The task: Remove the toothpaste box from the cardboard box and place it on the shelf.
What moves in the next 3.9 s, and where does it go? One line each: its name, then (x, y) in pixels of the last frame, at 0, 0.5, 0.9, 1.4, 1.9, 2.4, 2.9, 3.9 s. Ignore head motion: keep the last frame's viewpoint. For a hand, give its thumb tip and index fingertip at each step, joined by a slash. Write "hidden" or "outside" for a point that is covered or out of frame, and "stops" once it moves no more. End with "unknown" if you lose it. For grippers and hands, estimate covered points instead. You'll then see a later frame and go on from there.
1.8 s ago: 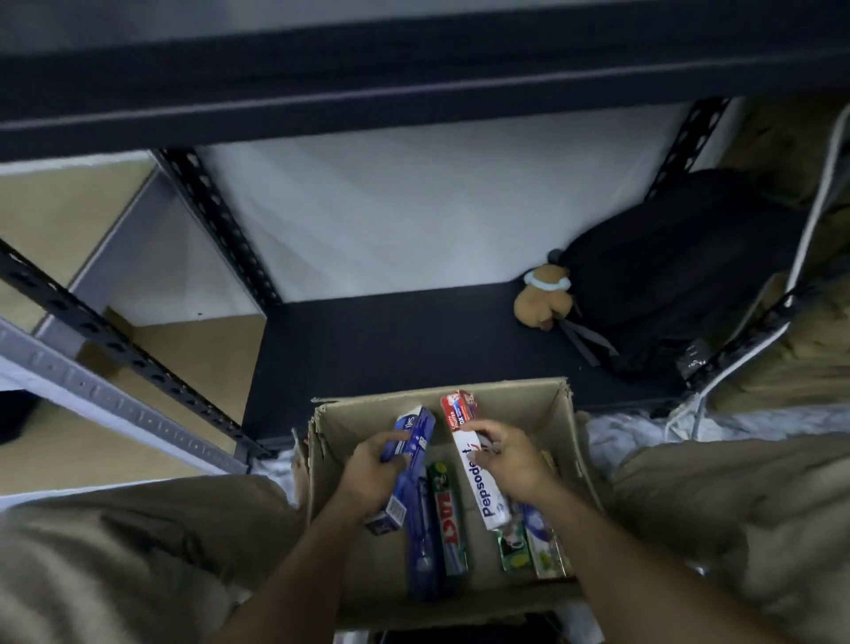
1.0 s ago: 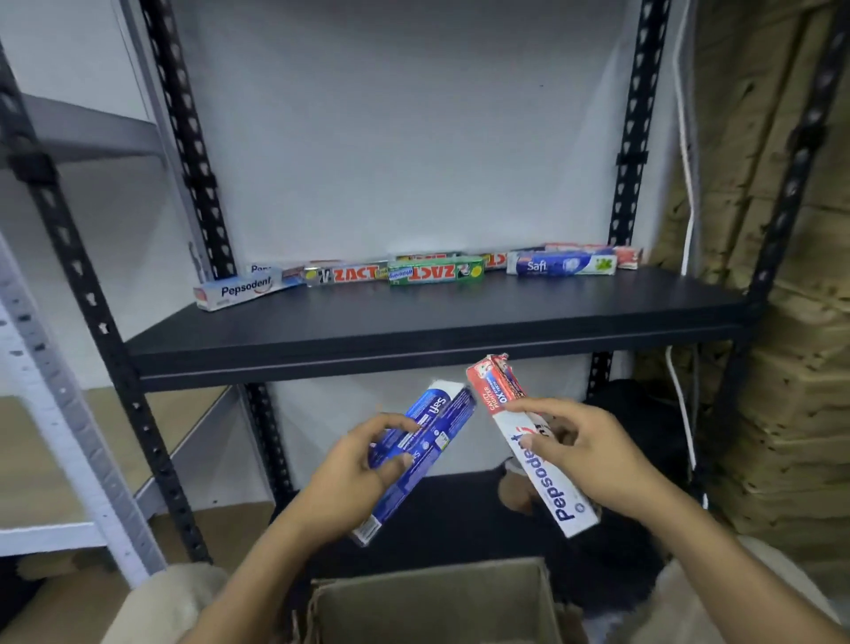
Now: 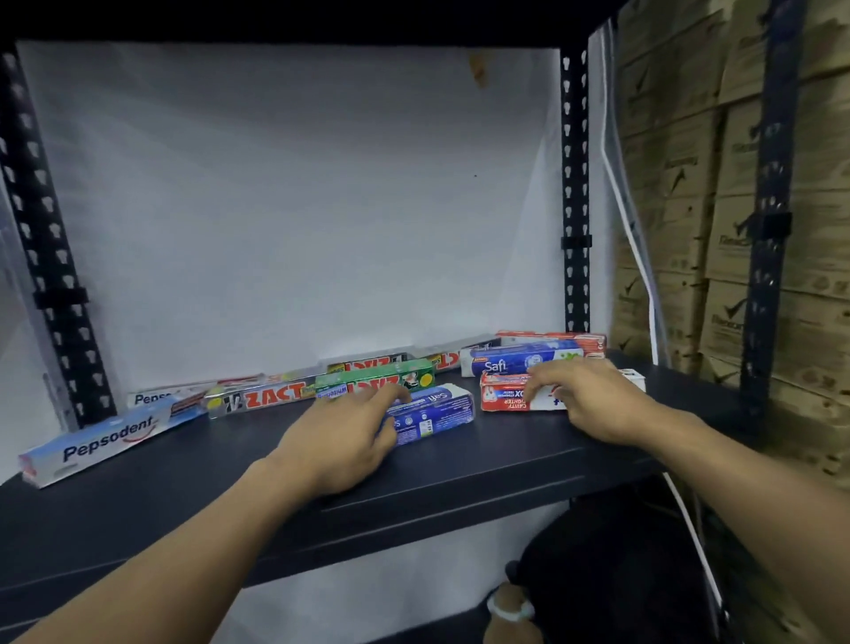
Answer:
blue Safi toothpaste box: (414, 417) (397, 393) (396, 392) (385, 400) stops
white and red Pepsodent toothpaste box: (558, 390) (539, 370) stops
left hand: (395, 418)/(410, 390) (382, 388)/(381, 374) (382, 388)/(378, 375) (382, 413)/(368, 379) (361, 572)/(347, 493) outside outside outside
right hand: (562, 395)/(525, 401) (544, 375)/(510, 376) (536, 378)/(509, 374) (503, 407)/(502, 374) (463, 619)/(460, 511) outside outside outside

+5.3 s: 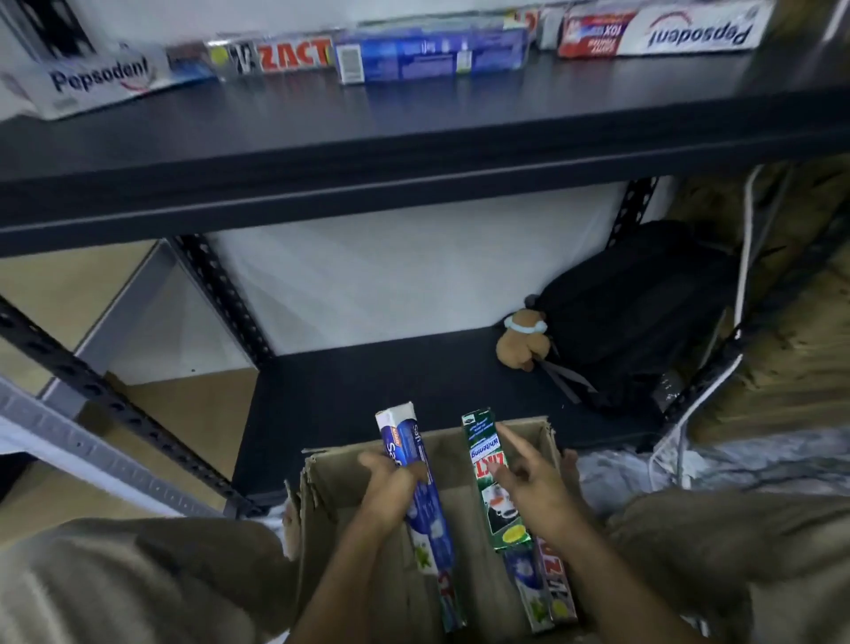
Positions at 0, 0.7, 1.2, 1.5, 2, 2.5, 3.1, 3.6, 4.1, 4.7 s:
blue Safi toothpaste box: (432, 56) (432, 56) (432, 56) (432, 56) (432, 56) (432, 56) (395, 49) (431, 54) (453, 45) (453, 45)
blue Safi toothpaste box: (417, 489) (348, 426) (202, 100) (174, 54) (141, 42) (119, 57) (105, 66) stops
green Zact toothpaste box: (495, 479) (475, 365) (456, 25) (424, 5) (300, 54) (268, 56) (289, 54) (308, 63) (278, 58) (278, 58)
left hand: (423, 471)/(393, 455) (381, 381)/(327, 291) (268, 101)/outside (228, 49)/outside (169, 53)/(174, 7) (139, 60)/(124, 15) (230, 78)/(237, 10) (275, 66)/(273, 14) (289, 62)/(263, 19) (400, 377)/(376, 306)
right hand: (494, 466)/(494, 424) (471, 368)/(477, 285) (452, 60)/outside (423, 13)/outside (317, 57)/(271, 22) (280, 55)/(247, 26) (417, 54)/(394, 24) (474, 48)/(458, 20) (446, 62)/(448, 16) (460, 402)/(455, 340)

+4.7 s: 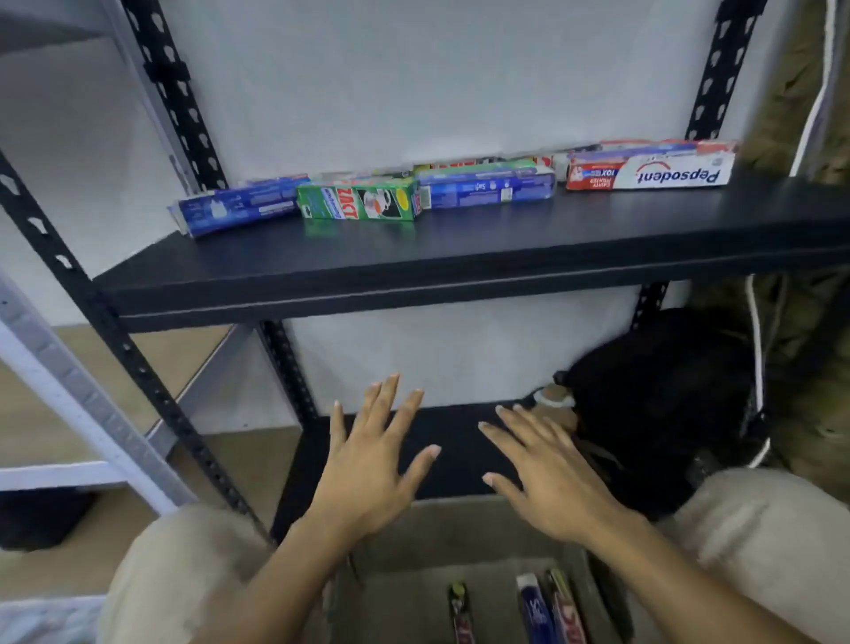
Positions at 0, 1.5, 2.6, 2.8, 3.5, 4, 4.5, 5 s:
green Zact toothpaste box: (461, 613) outside (441, 570) (433, 549) (389, 443) (392, 262) (488, 209) (540, 187)
silver Zact Smokers toothpaste box: (564, 607) outside (509, 571) (511, 542) (528, 385) (590, 236) (642, 190) (661, 180)
left hand: (435, 444)/(418, 384) outside (464, 584)/(453, 554) (454, 554)/(440, 555) (398, 449)/(400, 394) (388, 293)/(407, 233) (486, 237)/(494, 198) (530, 204)/(540, 177)
right hand: (485, 471)/(482, 415) outside/(538, 597) (508, 575)/(495, 549) (513, 548)/(498, 521) (528, 383)/(507, 356) (592, 271)/(567, 242) (639, 224)/(613, 189) (648, 190)/(638, 162)

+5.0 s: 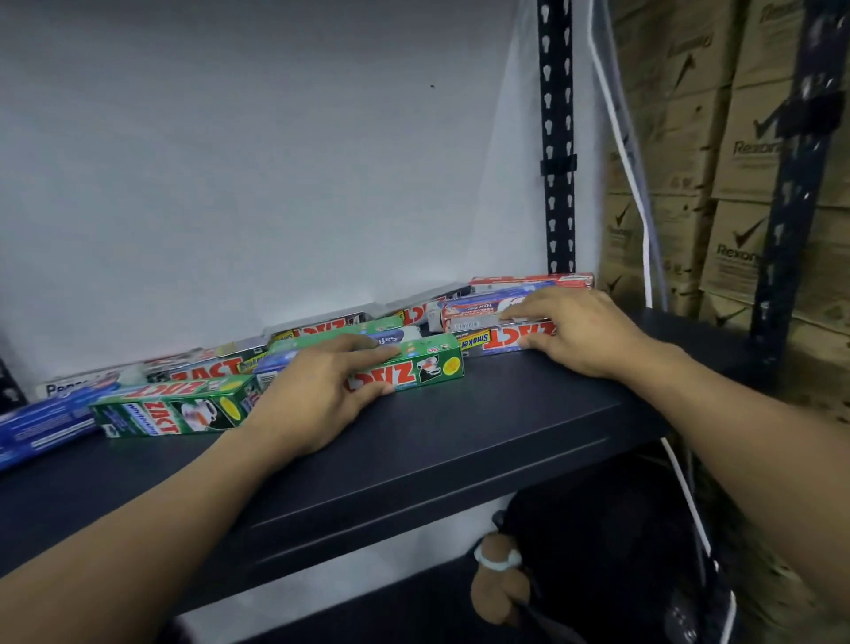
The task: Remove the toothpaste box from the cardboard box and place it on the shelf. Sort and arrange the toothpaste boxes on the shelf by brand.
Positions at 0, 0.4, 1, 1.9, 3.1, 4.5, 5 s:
left hand: (390, 381)/(398, 344) (405, 375)/(401, 338) (408, 374)/(402, 341) outside outside outside outside
right hand: (518, 340)/(501, 309) (529, 326)/(511, 300) (529, 335)/(525, 296) outside outside outside outside

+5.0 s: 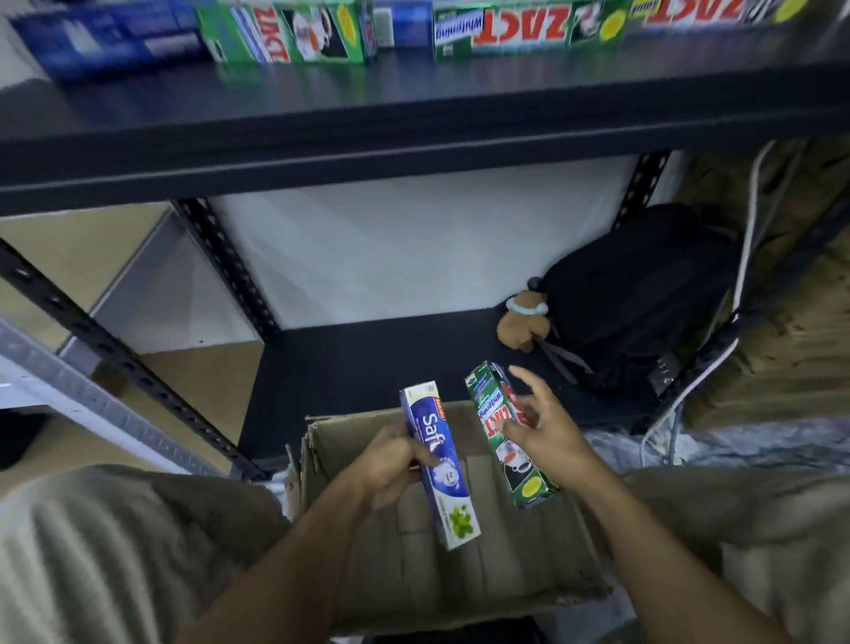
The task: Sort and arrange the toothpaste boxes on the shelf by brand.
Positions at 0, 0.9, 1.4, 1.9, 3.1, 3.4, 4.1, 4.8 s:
green Zact toothpaste box: (286, 32) (286, 32) (286, 32) (286, 32) (286, 32) (292, 28) (306, 20) outside
blue Safi toothpaste box: (440, 465) (397, 280) outside outside outside outside outside outside
green Zact toothpaste box: (510, 434) (720, 143) outside (475, 9) (542, 4) stops
left hand: (433, 471)/(441, 447) (409, 226)/(436, 163) (293, 11)/outside (272, 27)/outside outside outside (269, 26)/outside outside
right hand: (495, 421)/(506, 369) (640, 150)/(637, 20) (600, 31)/outside (486, 13)/(420, 3) (277, 39)/outside (293, 24)/outside outside outside

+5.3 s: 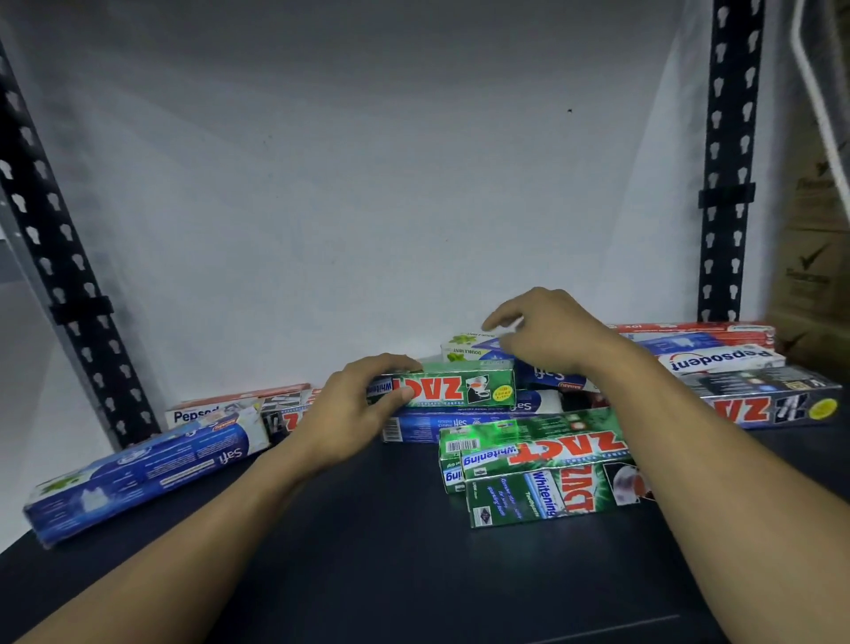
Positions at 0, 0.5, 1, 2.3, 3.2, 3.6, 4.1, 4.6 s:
blue Safi toothpaste box: (146, 474) (146, 474) (146, 474) (143, 528) (211, 498) (389, 427) (438, 417) (458, 416)
green Zact toothpaste box: (441, 389) (432, 395) (412, 388) stops
silver Zact Smokers toothpaste box: (292, 414) (321, 409) (310, 413) (291, 503) (337, 491) (359, 485) stops
light blue Pepsodent toothpaste box: hidden hidden hidden (133, 469) (133, 469) (133, 469) (133, 469) (157, 457)
left hand: (411, 385)/(417, 364) (306, 405)/(301, 381) (275, 430)/(283, 399) (131, 551)/(129, 483) (132, 537)/(140, 493) (322, 454)/(324, 424) (340, 432)/(350, 402) (146, 462)/(131, 439)
right hand: (502, 338)/(481, 326) (450, 373)/(443, 368) (425, 383)/(411, 365) (239, 472)/(271, 476) (233, 519)/(196, 481) (418, 452)/(392, 415) (467, 431)/(447, 391) (340, 459)/(319, 416)

